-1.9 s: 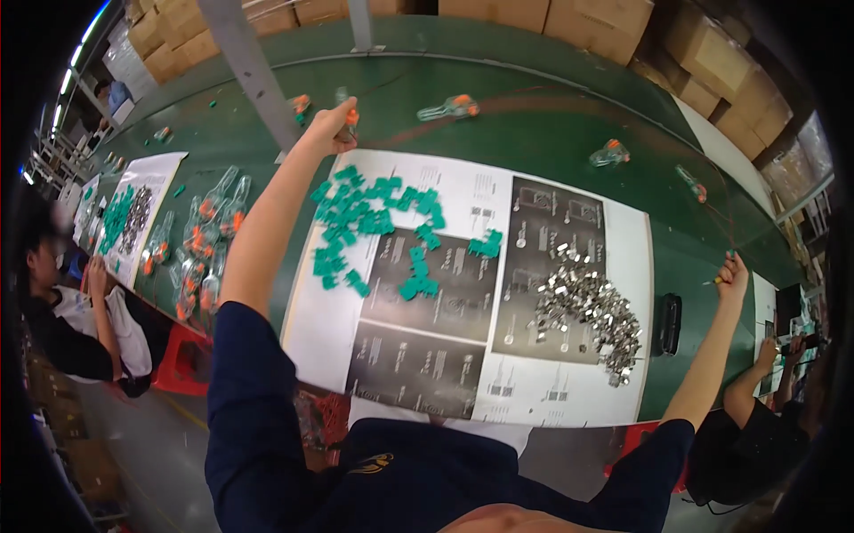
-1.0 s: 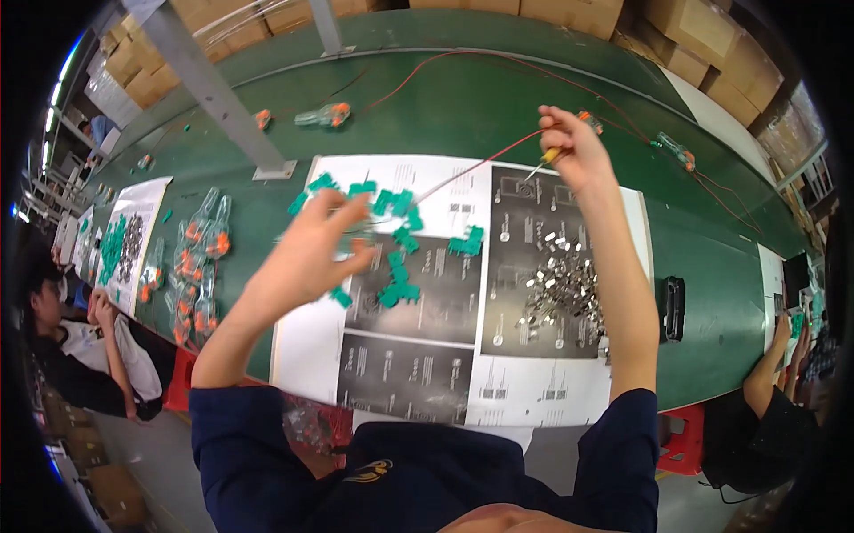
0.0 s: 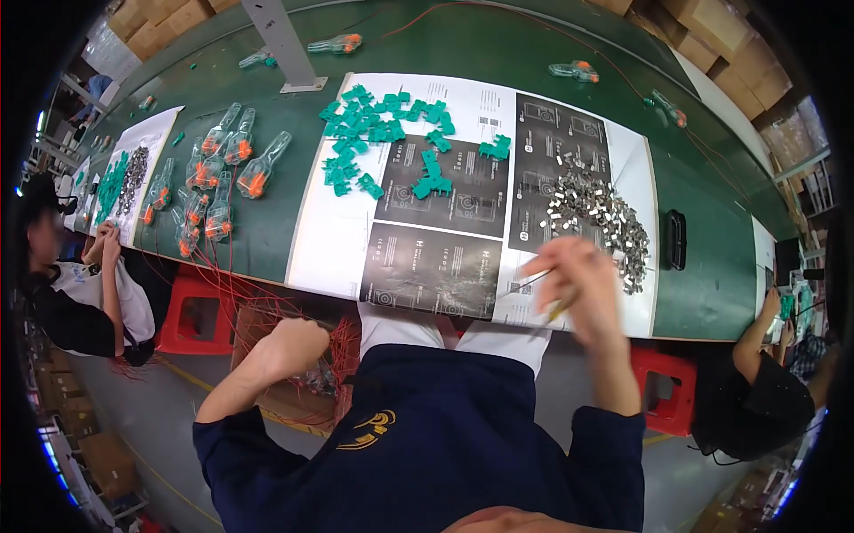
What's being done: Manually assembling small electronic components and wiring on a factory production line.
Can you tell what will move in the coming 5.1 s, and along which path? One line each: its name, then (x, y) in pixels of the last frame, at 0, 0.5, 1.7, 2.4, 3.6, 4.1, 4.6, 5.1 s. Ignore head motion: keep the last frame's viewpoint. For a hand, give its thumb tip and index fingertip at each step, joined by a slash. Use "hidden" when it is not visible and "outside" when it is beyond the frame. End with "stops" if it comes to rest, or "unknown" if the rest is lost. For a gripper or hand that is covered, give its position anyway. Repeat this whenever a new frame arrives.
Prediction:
small yellow-handled screwdriver: (556, 309) (422, 340) hidden (557, 244) (529, 324) (521, 329) (537, 334) (525, 303)
green plastic housing: (439, 184) (439, 184) (445, 186) (476, 268) stops
small metal contact clip: hidden hidden hidden (543, 225) (485, 296) (478, 304) (487, 317) (486, 283)
left hand: (330, 353)/(330, 348) (461, 267)/(464, 252) (459, 340)/(476, 319) (480, 327)/(490, 318) (470, 307)/(467, 302) (468, 310)/(465, 304) (478, 322)/(482, 313) (483, 294)/(479, 284)
right hand: (566, 243)/(543, 250) (403, 334)/(393, 336) (449, 200)/(462, 191) (545, 232)/(551, 228) (490, 305)/(493, 296) (484, 312)/(483, 303) (494, 326)/(492, 317) (502, 297)/(498, 288)

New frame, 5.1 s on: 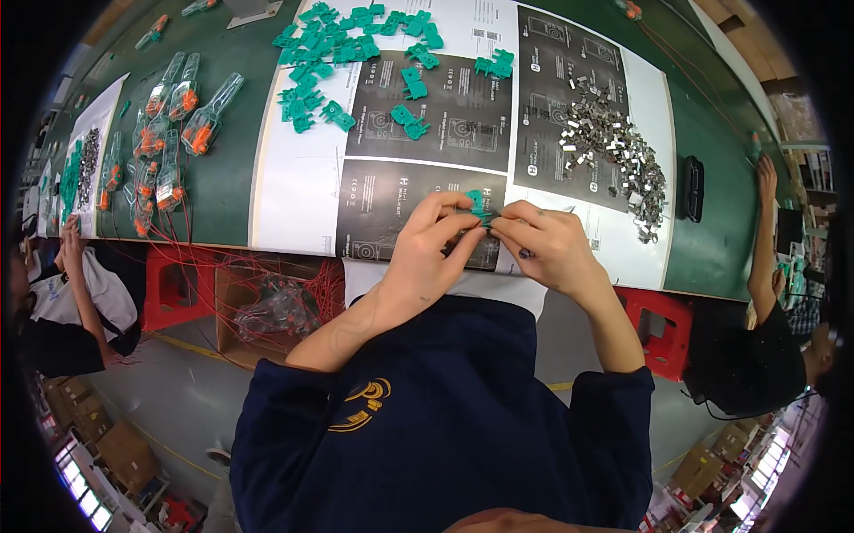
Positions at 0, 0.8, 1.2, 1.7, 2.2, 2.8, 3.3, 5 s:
small yellow-handled screwdriver: (531, 248) (497, 267) (481, 276) (511, 258) (504, 251) (560, 221) (594, 202) (518, 238)
green plastic housing: (476, 205) (479, 206) (486, 223) (486, 225) (487, 224) (488, 225) (464, 199) (469, 196)
small metal contact clip: (486, 224) (488, 236) (490, 242) hidden hidden hidden hidden hidden
small metal contact clip: hidden hidden hidden hidden hidden hidden (568, 175) (483, 210)
left hand: (482, 238)/(478, 226) (474, 228)/(481, 216) (482, 249)/(484, 239) (478, 246)/(484, 235) (480, 246)/(485, 237) (480, 248)/(483, 238) (465, 221)/(464, 204) (470, 220)/(470, 209)
right hand: (504, 240)/(499, 231) (493, 247)/(512, 251) (447, 309)/(469, 325) (573, 299)/(557, 312) (582, 234)/(561, 281) (533, 237)/(530, 280) (577, 186)/(577, 175) (493, 215)/(498, 211)

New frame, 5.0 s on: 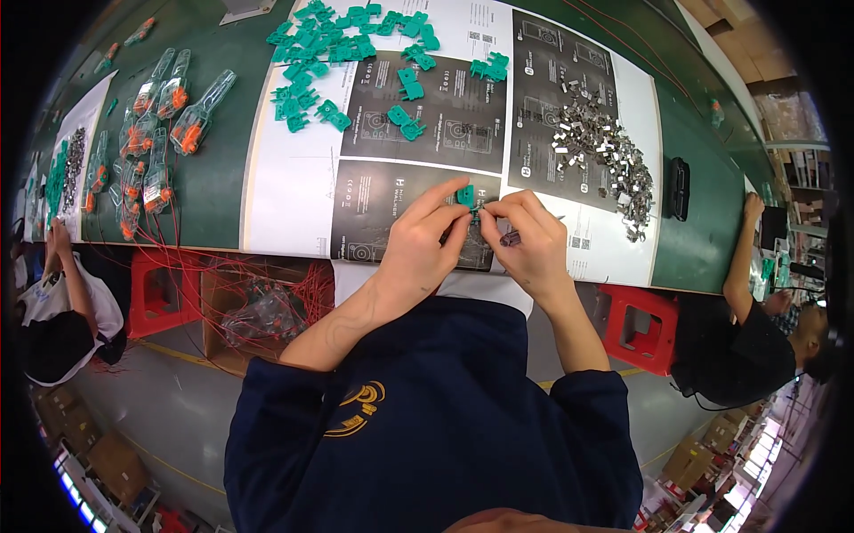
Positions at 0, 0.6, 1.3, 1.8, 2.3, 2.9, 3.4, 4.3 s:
small yellow-handled screwdriver: (512, 239) (512, 241) (517, 221) (508, 202) (525, 240) (513, 233) (524, 252) (548, 296)
green plastic housing: (466, 197) (471, 198) (470, 209) (471, 210) (472, 222) (470, 226) (468, 231) (470, 237)
left hand: (465, 221)/(465, 210) (468, 222)/(472, 206) (468, 232)/(470, 224) (467, 236)/(471, 225) (470, 239)/(474, 216) (468, 247)/(471, 221) (450, 272)/(463, 246) (448, 274)/(461, 248)
right hand: (487, 215)/(492, 212) (494, 231)/(487, 216) (489, 223)/(491, 215) (484, 223)/(485, 222) (489, 231)/(493, 223) (490, 235)/(507, 232) (446, 306)/(472, 321) (507, 280)/(528, 294)

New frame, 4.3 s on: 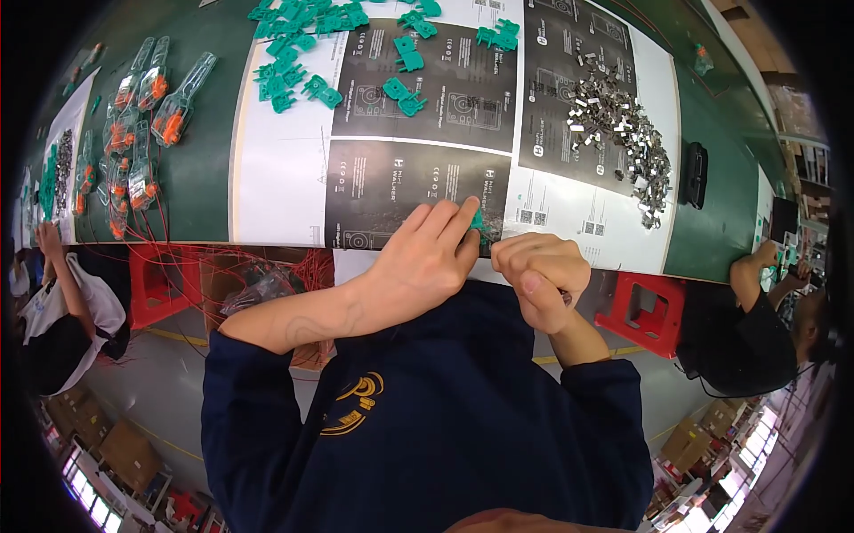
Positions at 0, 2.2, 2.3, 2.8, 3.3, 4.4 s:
small yellow-handled screwdriver: (560, 293) (518, 245) (570, 236) (683, 220) (729, 215) (622, 57)
clear and orange wired assembly: (181, 101) (181, 101) (181, 101) (181, 101) (211, 51) hidden
green plastic housing: (476, 221) (464, 241) (468, 265) (494, 255) (747, 180) (703, 74)
left hand: (453, 261)/(466, 234) (448, 263)/(460, 240) (450, 277)/(461, 254) (428, 236)/(432, 213) (207, 67)/(197, 69) outside
right hand: (517, 276)/(539, 288) (474, 236)/(469, 248) (474, 280)/(474, 259) (524, 260)/(516, 248) (754, 180)/(746, 176) (603, 6)/(587, 11)

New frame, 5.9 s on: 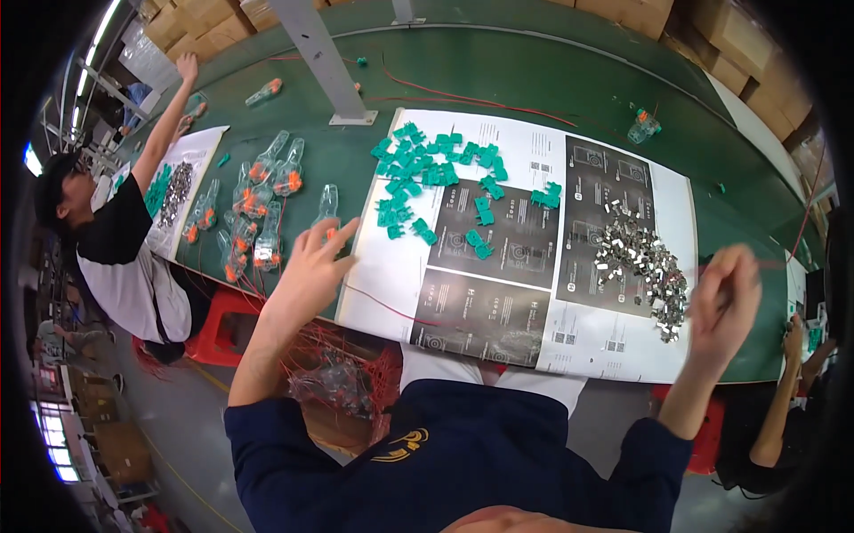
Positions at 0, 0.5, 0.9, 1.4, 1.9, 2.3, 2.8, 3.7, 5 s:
small yellow-handled screwdriver: hidden hidden hidden (563, 342) (557, 353) (546, 345) (568, 334) (598, 318) (571, 356)
green plastic housing: (478, 244) (478, 244) (478, 244) (478, 244) (478, 244) (478, 244) (522, 307) stops
small metal contact clip: hidden hidden hidden hidden hidden hidden hidden (579, 296) (542, 342)
left hand: (338, 275)/(360, 253) (436, 408)/(424, 407) (486, 351)/(491, 333) (503, 346)/(510, 338) (506, 349)/(511, 342) (488, 333)/(493, 327) (489, 348)/(495, 340) (522, 359)/(524, 352) (529, 351)/(531, 343)
right hand: (744, 250)/(721, 262) (609, 305)/(591, 322) (464, 363)/(458, 373) (522, 336)/(512, 331) (520, 342)/(515, 332) (512, 330)/(512, 327) (531, 332)/(527, 312) (588, 306)/(590, 294) (546, 348)/(555, 343)

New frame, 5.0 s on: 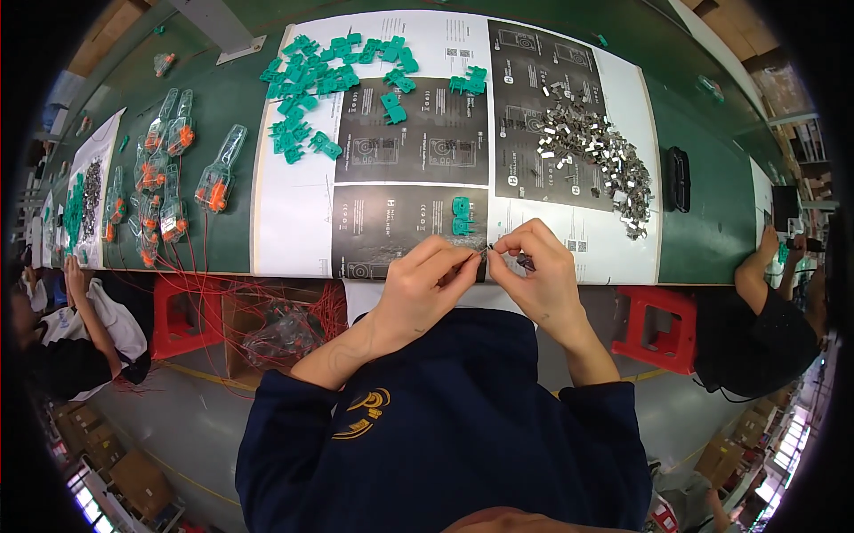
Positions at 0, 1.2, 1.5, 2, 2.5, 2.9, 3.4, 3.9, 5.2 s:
small yellow-handled screwdriver: (526, 263) (514, 298) (506, 272) (498, 248) (496, 244) (494, 252) (491, 264) (485, 246) (516, 249)
green plastic housing: (462, 215) (462, 215) (462, 215) (462, 210) (465, 211) (474, 231) (473, 233) (473, 232) (471, 215)
small metal contact clip: (487, 249) (484, 269) (474, 246) (469, 229) (471, 226) hidden hidden hidden hidden
left hand: (474, 263)/(474, 253) (469, 277)/(474, 266) (461, 259)/(462, 248) (458, 236)/(458, 223) (462, 232)/(465, 219) (471, 255)/(472, 248) (471, 256)/(473, 248) (472, 252)/(475, 245) (467, 235)/(469, 222)
right hand: (494, 256)/(503, 249) (498, 278)/(495, 268) (489, 257)/(488, 247) (484, 237)/(479, 226) (487, 240)/(486, 231) (447, 318)/(475, 331) (495, 325)/(518, 324) (535, 235)/(534, 278) (493, 225)/(496, 217)

